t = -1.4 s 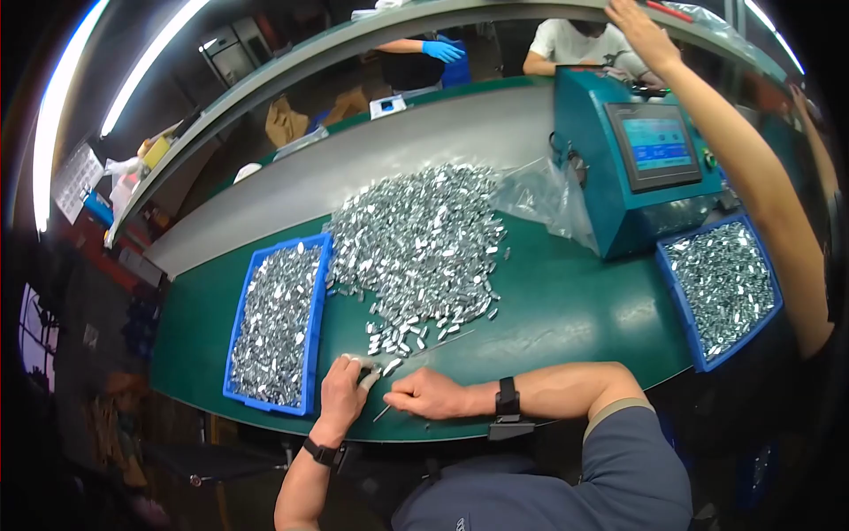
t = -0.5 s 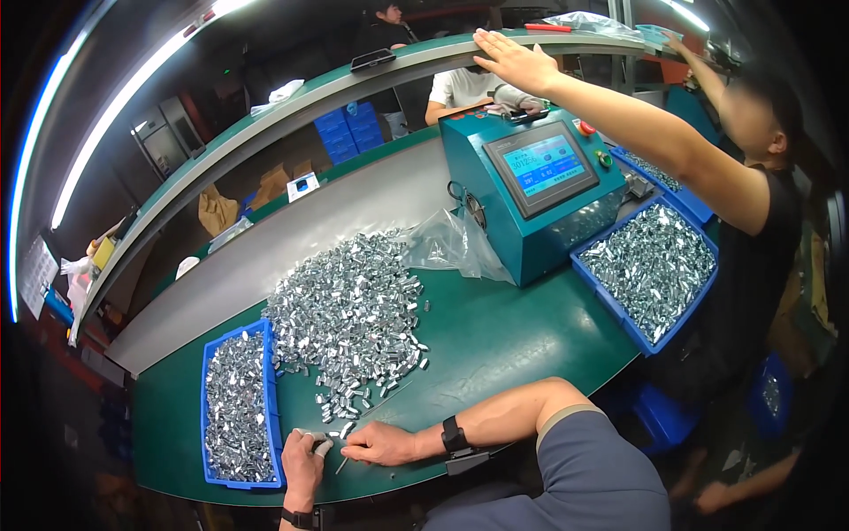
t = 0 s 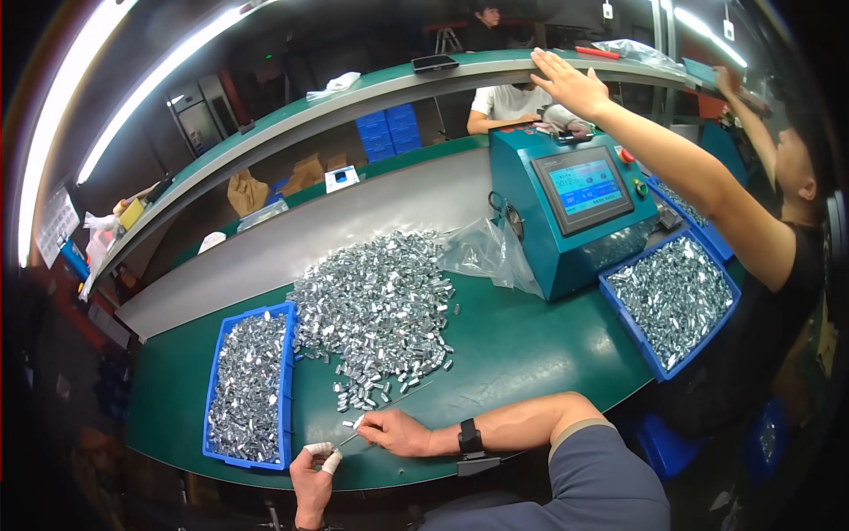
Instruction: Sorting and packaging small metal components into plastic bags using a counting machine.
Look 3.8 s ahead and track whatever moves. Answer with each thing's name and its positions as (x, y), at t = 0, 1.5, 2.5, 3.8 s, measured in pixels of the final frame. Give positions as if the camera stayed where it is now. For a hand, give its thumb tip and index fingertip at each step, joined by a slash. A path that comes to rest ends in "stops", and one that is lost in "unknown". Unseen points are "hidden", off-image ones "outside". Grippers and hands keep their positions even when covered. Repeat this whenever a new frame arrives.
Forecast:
thin metal rod: (346, 442) (364, 440) stops
left hand: (338, 455)/(329, 450) (363, 447)/(360, 440) stops
right hand: (358, 431)/(363, 433) (366, 437)/(367, 438) (371, 436)/(376, 438) (372, 439)/(380, 444)

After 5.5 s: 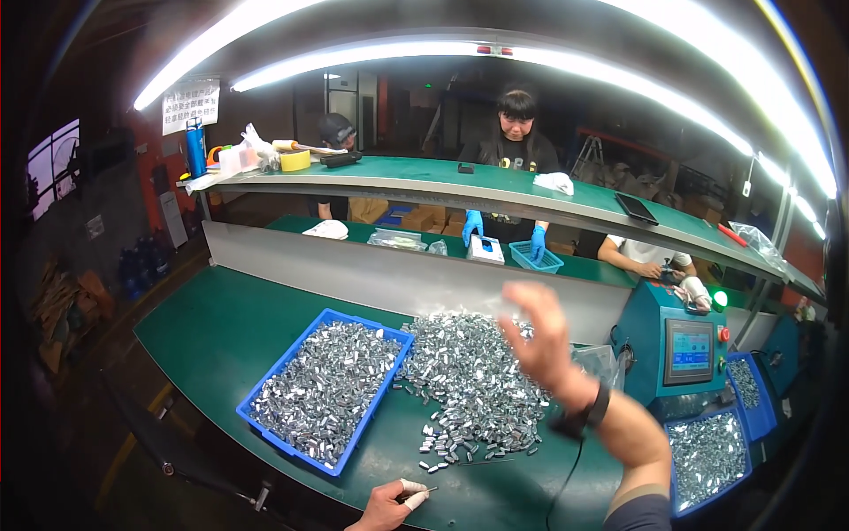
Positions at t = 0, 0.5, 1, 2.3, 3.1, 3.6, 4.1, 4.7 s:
right hand: (501, 322)/(507, 296) (502, 208)/(511, 183) (511, 212)/(517, 174) (476, 204)/(486, 173) (472, 288)/(475, 281) (451, 466)/(451, 461) (442, 490)/(443, 486) (579, 316)/(583, 310)

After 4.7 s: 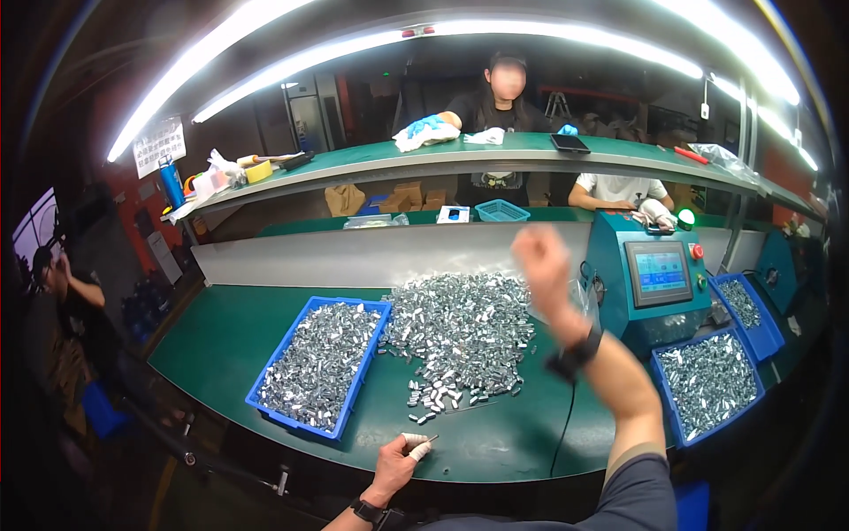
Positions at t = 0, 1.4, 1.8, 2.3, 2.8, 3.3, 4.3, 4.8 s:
black smartphone: (570, 143) (591, 255) (578, 361) (571, 419) (576, 406) stops
small black block: (600, 145) (600, 145) (600, 145) (600, 145) (600, 145) (600, 145) (614, 142) (620, 141)
right hand: (517, 251)/(522, 244) (635, 240)/(627, 244) (612, 357)/(614, 352) (587, 442)/(588, 429) (583, 441)/(583, 428) (522, 443)/(523, 437) (600, 143)/(603, 139) (608, 140)/(616, 137)

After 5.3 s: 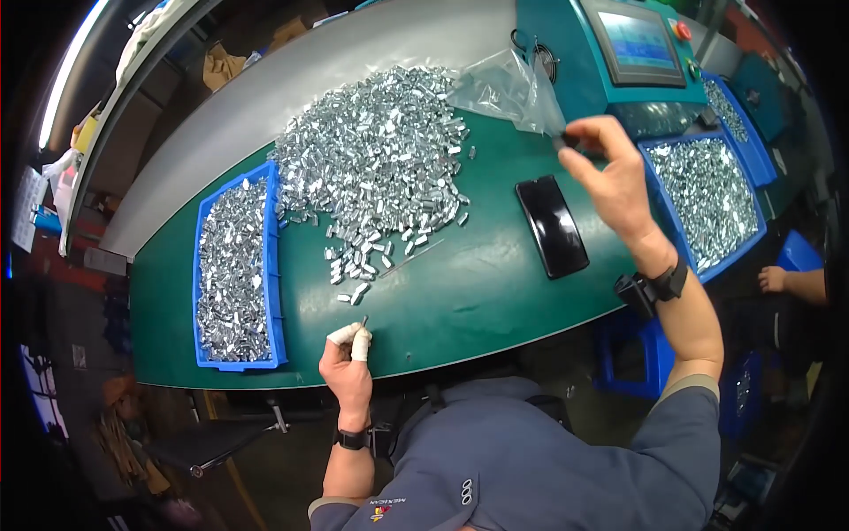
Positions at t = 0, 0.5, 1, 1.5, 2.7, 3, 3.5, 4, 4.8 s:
thin metal rod: (363, 323) (365, 325) (375, 316) (379, 322) (380, 320) (379, 320) (396, 325) (404, 318) (334, 323)
small black block: (566, 141) (555, 216) (549, 219) stops
clear plastic bag: (509, 90) (509, 90) (528, 88) (524, 82) (499, 101) stops
left hand: (362, 332)/(358, 326) (363, 336)/(358, 329) (373, 326)/(368, 323) (376, 330)/(371, 328) (378, 329)/(373, 326) (376, 329)/(371, 326) (395, 332)/(390, 326) (401, 326)/(397, 318) (337, 329)/(332, 325)
right hand: (570, 151)/(575, 129) (552, 219)/(558, 200) (476, 93)/(471, 69) (509, 27)/(510, 26) (560, 55)/(562, 46) (490, 214)/(488, 200) (406, 331)/(398, 318) (408, 314)/(409, 311) (214, 206)/(227, 203)

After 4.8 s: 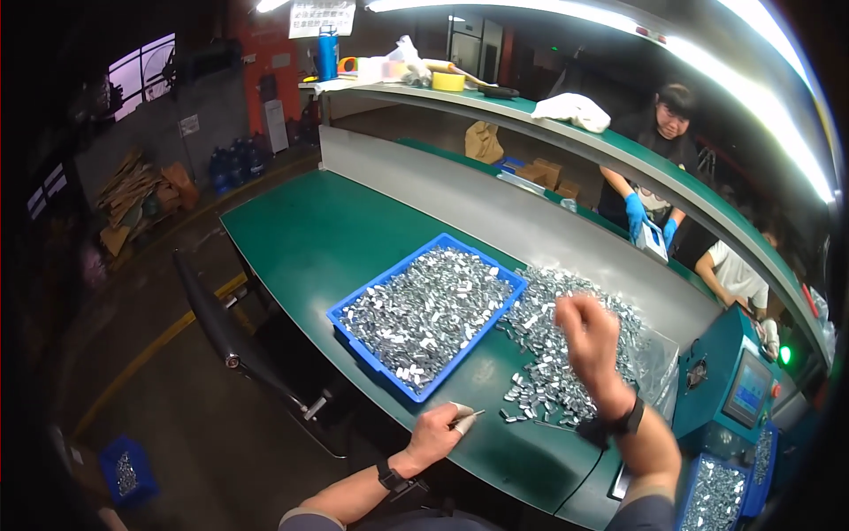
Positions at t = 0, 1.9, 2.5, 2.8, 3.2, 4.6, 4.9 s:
thin metal rod: (476, 414) (474, 431) (464, 422) (458, 419) (460, 414) stops
black open plastic case: (499, 93) (664, 390) (657, 423) (662, 463) stops
left hand: (474, 419)/(472, 414) (466, 435)/(465, 429) (457, 426)/(456, 419) (450, 422)/(451, 418) (451, 417)/(453, 414) stops
right hand: (563, 302)/(561, 306) (653, 423)/(658, 416) (647, 452)/(653, 447) (655, 488)/(658, 480) (641, 470)/(648, 459) (606, 494)/(637, 482) (643, 480)/(669, 474)

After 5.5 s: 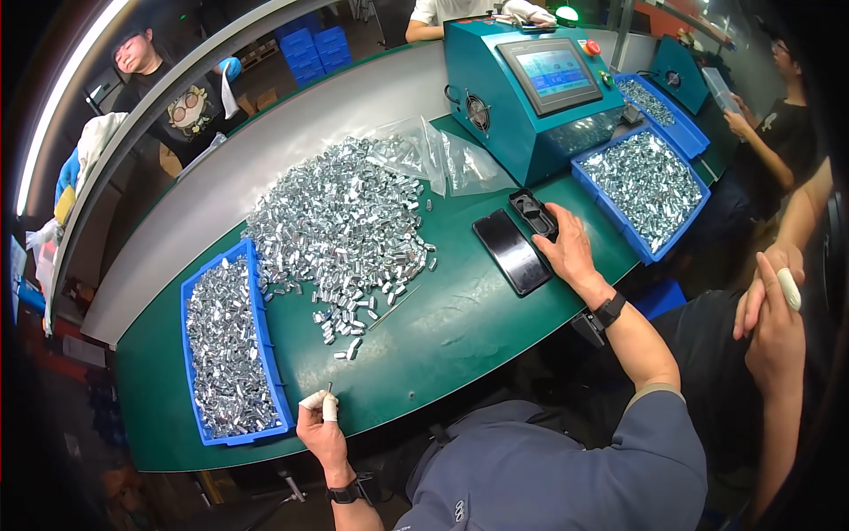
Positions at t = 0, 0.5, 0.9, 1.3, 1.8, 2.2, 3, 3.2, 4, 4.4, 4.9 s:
thin metal rod: (330, 389) (330, 388) (330, 388) (362, 377) (362, 380) (359, 379) (355, 377) (354, 376) (364, 370) (370, 367) (362, 355)
left hand: (329, 398)/(326, 395) (329, 396)/(326, 394) (330, 396)/(325, 393) (358, 386)/(353, 381) (362, 386)/(356, 381) (351, 381)/(346, 376) (354, 381)/(347, 374) (354, 384)/(347, 376) (368, 384)/(363, 376) (366, 385)/(359, 377) (290, 388)/(275, 379)
right hand: (539, 238)/(551, 206) (537, 234)/(549, 199) (497, 276)/(504, 239) (373, 379)/(356, 362) (365, 377)/(367, 374) (349, 374)/(362, 366) (355, 375)/(361, 366) (355, 370)/(364, 367) (368, 377)/(381, 372) (372, 354)/(382, 358) (367, 333)/(382, 345)

